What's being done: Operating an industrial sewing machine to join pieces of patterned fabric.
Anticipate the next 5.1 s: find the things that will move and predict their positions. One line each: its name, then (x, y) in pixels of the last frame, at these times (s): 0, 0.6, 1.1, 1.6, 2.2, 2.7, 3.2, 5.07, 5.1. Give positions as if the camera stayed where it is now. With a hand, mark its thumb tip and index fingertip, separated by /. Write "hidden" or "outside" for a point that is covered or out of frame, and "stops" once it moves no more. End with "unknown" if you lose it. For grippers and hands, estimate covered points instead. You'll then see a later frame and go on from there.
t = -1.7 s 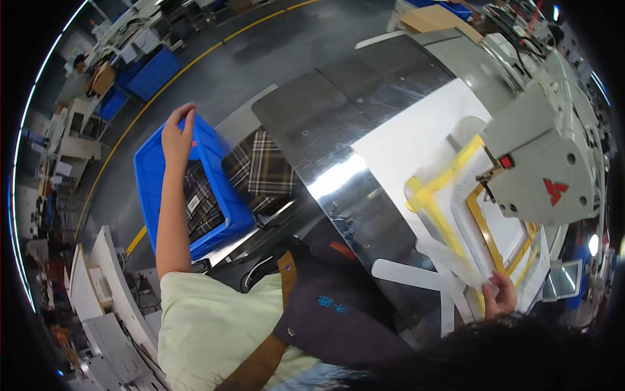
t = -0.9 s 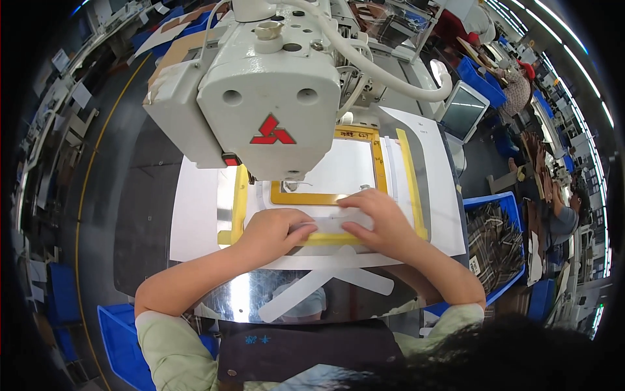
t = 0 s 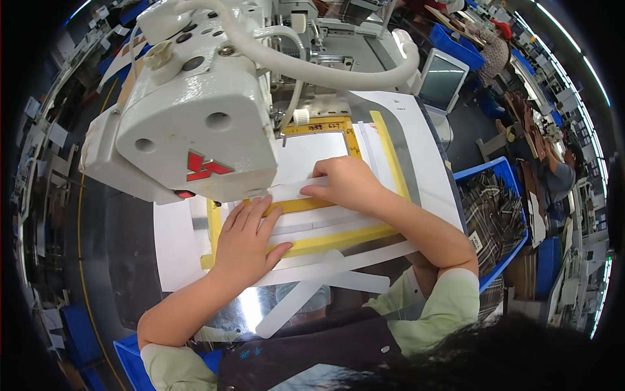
translucent white strip: (291, 190) (307, 188) (296, 187) stops
large plaid fabric panel: (172, 338) (172, 338) (172, 338) (172, 338) (172, 338) (172, 341) (96, 324) (206, 254) (208, 252)
left hand: (283, 245)/(278, 208) (284, 242)/(277, 207) (293, 255)/(293, 235) (99, 326)/(98, 322) (210, 310)/(205, 314) (215, 305)/(208, 295) (76, 311)/(82, 313) (218, 171)/(213, 153) (219, 169)/(216, 150)
right hand: (306, 190)/(319, 180) (339, 178)/(359, 171) (341, 189)/(355, 185) (333, 243)/(329, 237) (328, 224)/(329, 223) (330, 223)/(329, 223) (329, 226)/(328, 223) (271, 243)/(247, 235) (275, 242)/(251, 233)

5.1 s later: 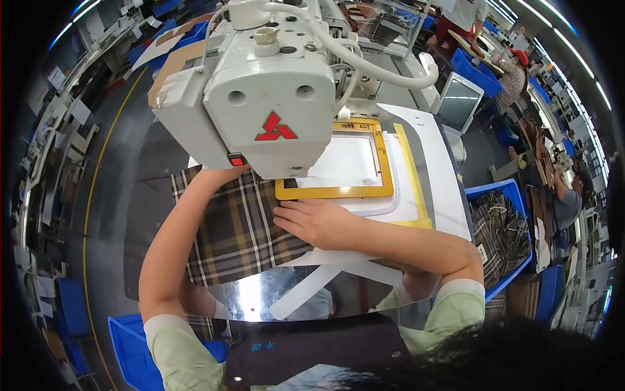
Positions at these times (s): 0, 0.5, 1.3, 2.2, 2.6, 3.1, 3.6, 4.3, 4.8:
large plaid fabric panel: (239, 225) (297, 200) (329, 181) (329, 176) (331, 168) (338, 169) stops
left hand: (254, 158)/(252, 141) (230, 163)/(228, 147) (245, 152)/(243, 140) (229, 158)/(227, 148) (237, 173)/(235, 163) (292, 249)/(291, 216) (289, 250)/(290, 222) (288, 248)/(288, 224) (271, 236)/(276, 220)
right hand: (299, 229)/(278, 218) (361, 216)/(347, 206) (375, 133)/(375, 129) (375, 127)/(376, 126) (400, 158)/(400, 151) (372, 228)/(374, 212) (372, 228)/(373, 214) (369, 231)/(372, 219) (471, 212)/(471, 208)

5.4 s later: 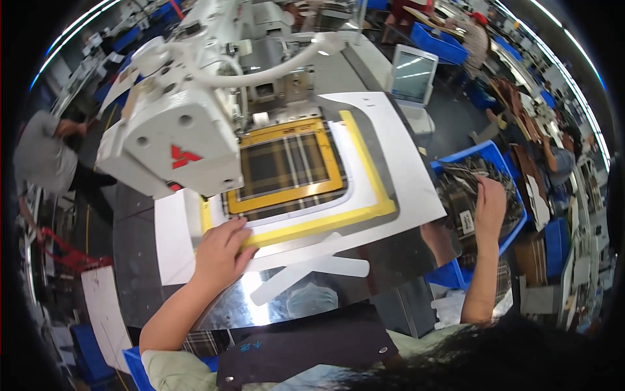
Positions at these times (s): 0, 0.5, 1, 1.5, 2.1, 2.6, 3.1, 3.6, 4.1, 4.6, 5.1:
small plaid piece with white label: (469, 176) (311, 172) (270, 176) (278, 168) (274, 169) (278, 172) (296, 199) (305, 216) (304, 219) (343, 190) (523, 306)
left hand: (249, 249)/(246, 232) (212, 213)/(210, 204) (230, 176)/(231, 153) (232, 192)/(233, 174) (231, 197)/(232, 180) (219, 211)/(217, 200) (286, 222)/(283, 213) (285, 237)/(284, 235) (289, 236)/(286, 233) (276, 224)/(270, 205) (251, 195)/(257, 182)
right hand: (481, 185)/(478, 176) (297, 140)/(297, 136) (254, 147)/(255, 144) (258, 209)/(248, 200) (279, 187)/(270, 178) (303, 175)/(291, 172) (319, 217)/(304, 203) (324, 232)/(306, 229) (322, 231)/(307, 226) (381, 183)/(376, 170) (525, 310)/(528, 307)

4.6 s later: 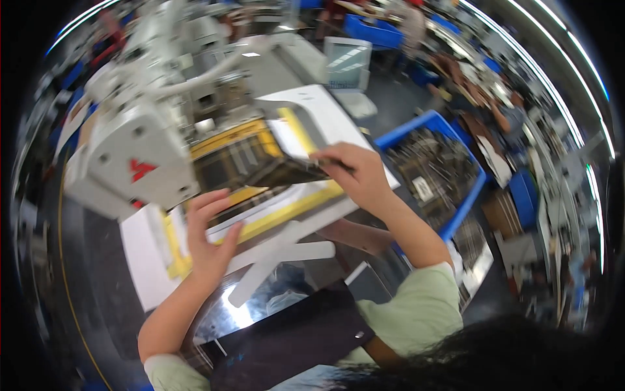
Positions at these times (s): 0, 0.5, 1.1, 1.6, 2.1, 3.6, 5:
small plaid piece with white label: (285, 172) (502, 254) (475, 281) (473, 288) hidden hidden hidden
small plaid piece with white label: (428, 184) (428, 184) (428, 184) (419, 185) (421, 137) (225, 181) (231, 169)
translucent white strip: (262, 269) (262, 269) (262, 269) (261, 275) (249, 292) stops
translucent white strip: (306, 251) (306, 251) (306, 251) (290, 292) (281, 290) stops
left hand: (236, 225)/(226, 207) (208, 204)/(211, 190) (233, 236)/(237, 218) (264, 298)/(279, 276) (246, 276)/(256, 253) (182, 195)/(180, 175) (193, 209)/(192, 193)
right hand: (325, 165)/(318, 154) (506, 258)/(509, 255) (475, 249)/(474, 249) (416, 171)/(425, 164) (428, 146)/(424, 140) (201, 160)/(203, 157) (221, 224)/(206, 215)

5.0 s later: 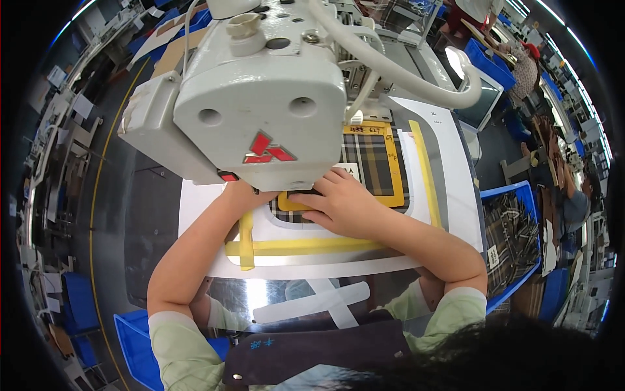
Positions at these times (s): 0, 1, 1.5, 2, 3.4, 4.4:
small plaid piece with white label: (348, 166) (345, 166) (347, 166) (340, 222) stops
left hand: (278, 182)/(283, 165) (273, 174)/(284, 157) (280, 169)/(292, 154) (280, 164)/(292, 148) (267, 189)/(267, 173) (311, 238)/(307, 204)
right hand: (307, 217)/(295, 200) (311, 213)/(302, 198) (313, 211)/(304, 197) (316, 207)/(313, 196) (311, 214)/(303, 194) (341, 222)/(337, 193)

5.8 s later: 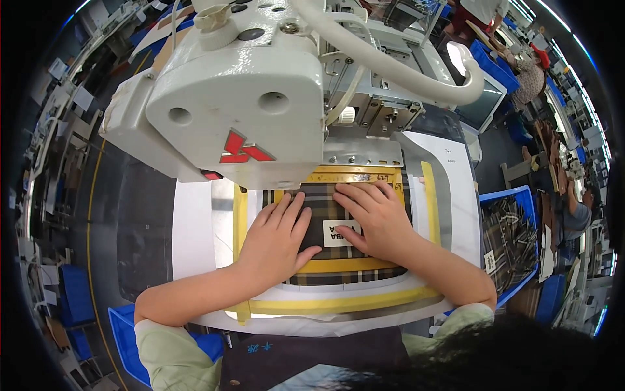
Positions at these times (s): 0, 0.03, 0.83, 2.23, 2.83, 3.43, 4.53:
red-handled thread snips: hidden hidden hidden hidden hidden (392, 216) (404, 227)
left hand: (313, 247)/(304, 209) (313, 248)/(304, 210) (281, 185)/(273, 167) (266, 202)/(267, 185) (272, 185)/(277, 178) (273, 185)/(276, 178) (267, 184)/(271, 179)
right hand: (341, 228)/(338, 196) (341, 228)/(339, 196) (333, 167)/(328, 117) (533, 133)/(528, 129) (477, 140)/(463, 126) (407, 228)/(405, 203) (424, 253)/(417, 248)

